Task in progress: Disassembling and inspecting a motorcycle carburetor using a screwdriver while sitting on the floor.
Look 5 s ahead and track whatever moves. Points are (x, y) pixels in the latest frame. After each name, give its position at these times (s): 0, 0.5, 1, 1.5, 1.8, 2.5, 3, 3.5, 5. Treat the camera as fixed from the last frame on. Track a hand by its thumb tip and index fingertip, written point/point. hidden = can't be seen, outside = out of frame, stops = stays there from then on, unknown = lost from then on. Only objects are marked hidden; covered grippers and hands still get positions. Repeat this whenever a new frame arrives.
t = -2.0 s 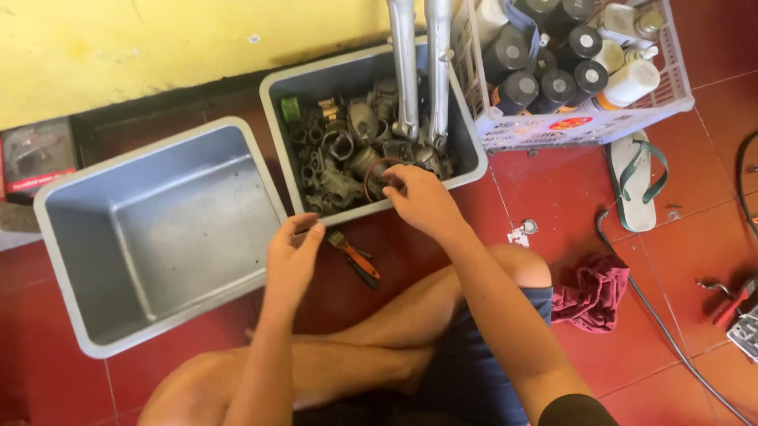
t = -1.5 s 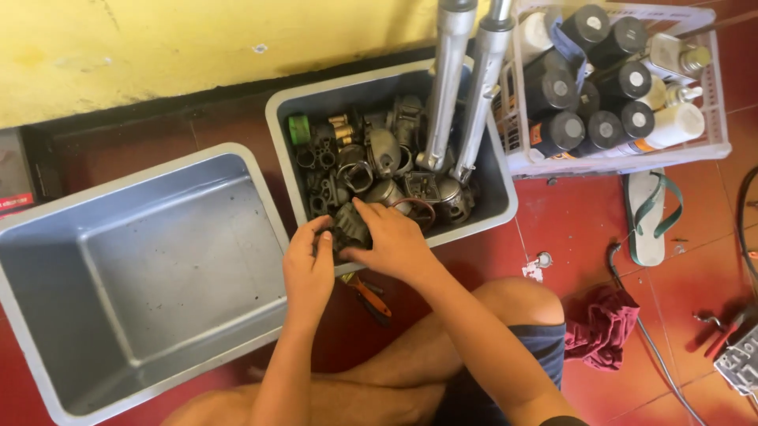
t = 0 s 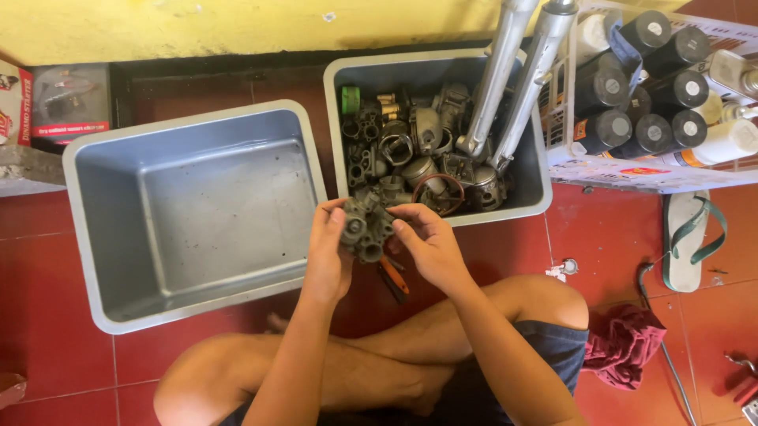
grey metal carburetor body: (366, 225) (344, 263) (332, 259) (325, 275) (303, 265) (308, 243) (298, 263) (289, 268) (306, 262)
screwdriver with red shaft and clear handle: hidden hidden hidden (384, 268) (392, 248) (399, 263) (360, 314) (375, 322) (353, 321)
small brush with orange handle: (393, 273) (393, 273) (393, 273) (375, 256) (374, 248) (363, 268) stops
left hand: (336, 210)/(346, 203) (302, 236)/(339, 230) (291, 255)/(317, 231) (266, 255)/(329, 231) (255, 241)/(313, 229) (253, 221)/(301, 200) (256, 247)/(297, 221) (244, 250)/(290, 221) (266, 244)/(304, 224)
right hand: (397, 224)/(391, 212) (395, 250)/(394, 239) (391, 272)/(395, 274) (375, 284)/(384, 271) (394, 258)/(400, 251) (398, 277)/(402, 261) (355, 326)/(365, 307) (366, 333)/(373, 317) (341, 326)/(344, 312)

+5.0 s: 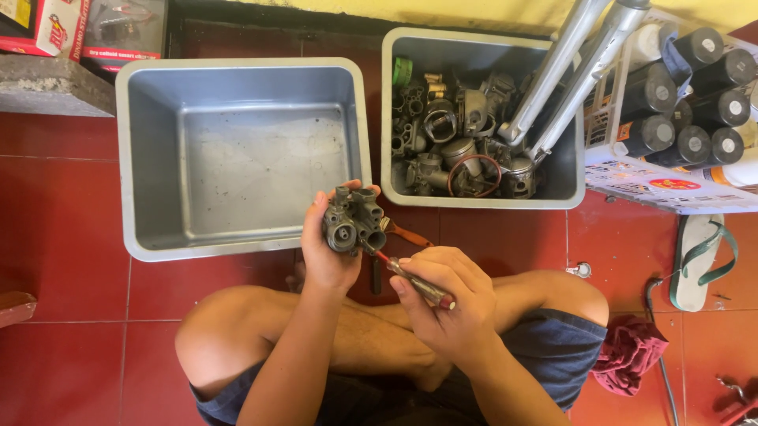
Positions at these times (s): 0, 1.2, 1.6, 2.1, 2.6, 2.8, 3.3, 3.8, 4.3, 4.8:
screwdriver with red shaft and clear handle: (410, 277) (392, 268) (383, 260) (383, 257) (386, 258) (386, 258) (383, 249) (379, 250) (380, 253) (399, 257)
left hand: (318, 196)/(356, 183) (314, 215)/(336, 187) (317, 215)/(333, 172) (323, 215)/(339, 175) (325, 217)/(339, 180) (330, 217)/(330, 181) (331, 214)/(327, 208) (326, 217)/(324, 209) (321, 215)/(323, 204) (317, 190)/(350, 180)
right hand: (395, 280)/(404, 265) (381, 272)/(385, 254) (379, 267)/(383, 256) (380, 268)/(380, 251) (380, 267)/(381, 248) (371, 265)/(380, 248) (383, 257)/(374, 244) (382, 259)/(373, 245) (382, 271)/(376, 245) (377, 253)/(391, 250)

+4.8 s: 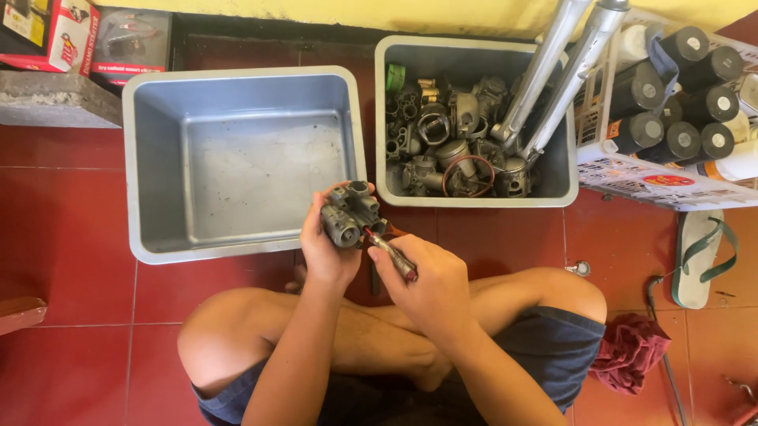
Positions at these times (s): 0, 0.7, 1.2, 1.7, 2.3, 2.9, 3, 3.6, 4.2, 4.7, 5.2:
grey metal carburetor body: (351, 214) (360, 218) (356, 225) (362, 229) (357, 224) stops
screwdriver with red shaft and clear handle: (392, 254) (389, 248) (390, 268) (385, 276) (385, 244) (390, 251) (392, 248) (392, 243) (388, 242) (391, 240) (395, 243)
left hand: (314, 194)/(345, 184) (327, 196)/(358, 192) (316, 215)/(354, 197) (334, 221)/(361, 207) (340, 214)/(346, 209) (331, 210)/(349, 205) (329, 209)/(349, 204) (329, 204)/(350, 202) (331, 203)/(356, 199) (328, 199)/(355, 198) (332, 202)/(350, 208)
right hand: (371, 251)/(385, 248) (377, 244)/(376, 234) (372, 260)/(376, 250) (373, 263)/(369, 254) (393, 254)/(390, 252) (371, 260)/(393, 240) (374, 247)/(398, 252) (370, 242)/(380, 237) (364, 252)/(396, 232) (375, 240)/(390, 230) (382, 243)/(401, 244)

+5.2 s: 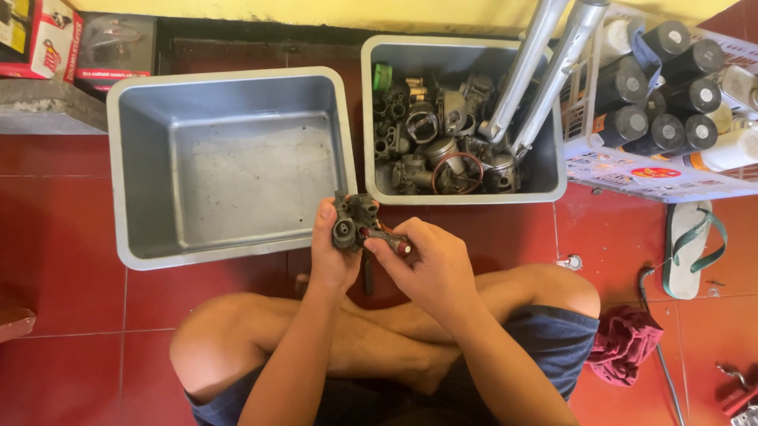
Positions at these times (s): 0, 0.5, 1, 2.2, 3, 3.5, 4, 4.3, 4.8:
grey metal carburetor body: (354, 221) (356, 221) (357, 222) (345, 211) (339, 222) (343, 221) (341, 217) (339, 220) (332, 224)
screwdriver with red shaft and clear handle: (387, 241) (384, 239) (397, 239) (389, 229) (393, 234) (389, 240) (380, 247) (369, 260) (422, 245)
left hand: (325, 201)/(343, 207) (324, 200)/(344, 210) (324, 207)/(353, 194) (336, 190)/(336, 179) (304, 212)/(335, 191) (310, 205)/(343, 184) (302, 206)/(338, 179) (304, 208)/(337, 181) (289, 206)/(336, 185)
right hand: (374, 241)/(394, 242) (367, 244)/(383, 237) (374, 246)/(385, 232) (375, 243)/(382, 203) (373, 231)/(403, 250) (378, 239)/(405, 253) (362, 252)/(397, 254) (347, 269)/(361, 246) (399, 240)/(407, 232)

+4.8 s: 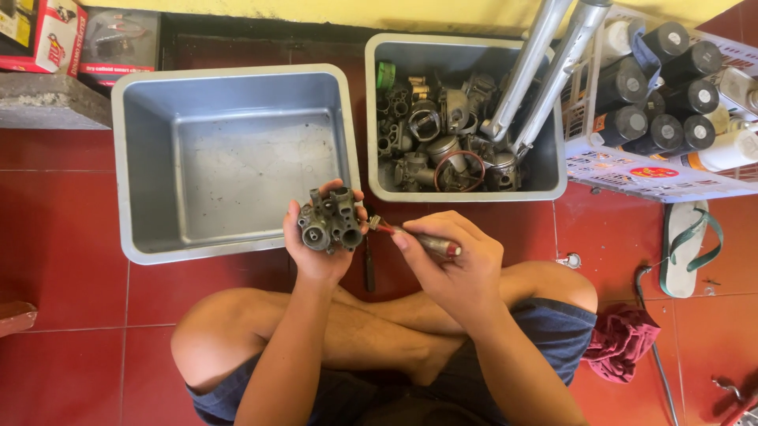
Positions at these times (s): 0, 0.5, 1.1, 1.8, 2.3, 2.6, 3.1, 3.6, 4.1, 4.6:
grey metal carburetor body: (330, 220) (338, 221) (339, 218) (343, 218) (344, 219) (346, 219) (349, 220) stops
screwdriver with red shaft and clear handle: (420, 240) (403, 241) (394, 224) (402, 229) (386, 224) stops
left hand: (288, 203)/(335, 182) (296, 206)/(338, 184) (314, 207)/(331, 181) (321, 204)/(336, 183) (322, 204)/(339, 183) (325, 205)/(339, 183) (327, 205)/(342, 184) stops
right hand: (398, 235)/(406, 228) (382, 232)/(389, 228) (405, 216)/(409, 241) (396, 237)/(400, 222) (390, 226)/(390, 223) (393, 227)/(397, 226) (396, 231)/(398, 227) (395, 230)/(396, 224) (400, 232)/(397, 224) (404, 233)/(395, 230)

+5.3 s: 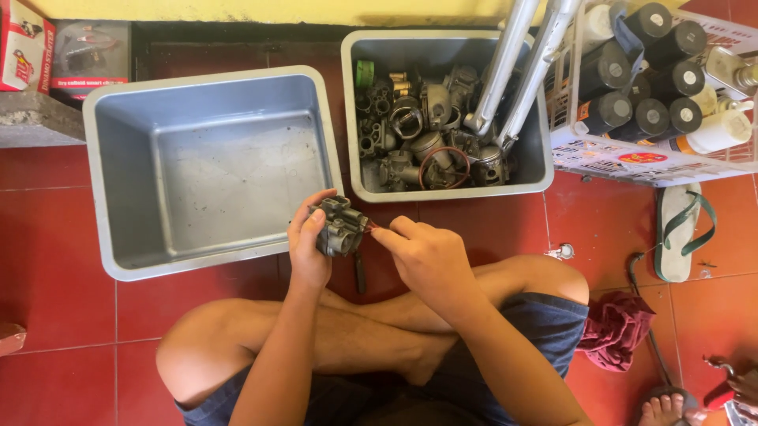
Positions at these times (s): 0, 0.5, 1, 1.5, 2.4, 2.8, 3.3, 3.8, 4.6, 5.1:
screwdriver with red shaft and clear handle: (372, 228) (390, 233) (381, 233) (377, 232) (390, 245) (399, 246) (393, 255) (394, 236) (379, 238) (377, 244)
left hand: (318, 211)/(332, 191) (312, 207)/(330, 188) (309, 207)/(330, 187) (305, 207)/(329, 185) (297, 207)/(330, 187) (293, 202)/(335, 187) (287, 204)/(333, 187) (289, 211)/(319, 185) (298, 213)/(319, 187) (295, 213)/(322, 187)
right hand: (393, 234)/(375, 230) (388, 237)/(395, 231) (395, 235)/(391, 238) (390, 236)/(385, 225) (372, 251)/(383, 229) (379, 250)/(386, 233) (370, 248)/(373, 245) (395, 230)/(405, 239) (394, 241)/(400, 244) (383, 249)/(396, 255)

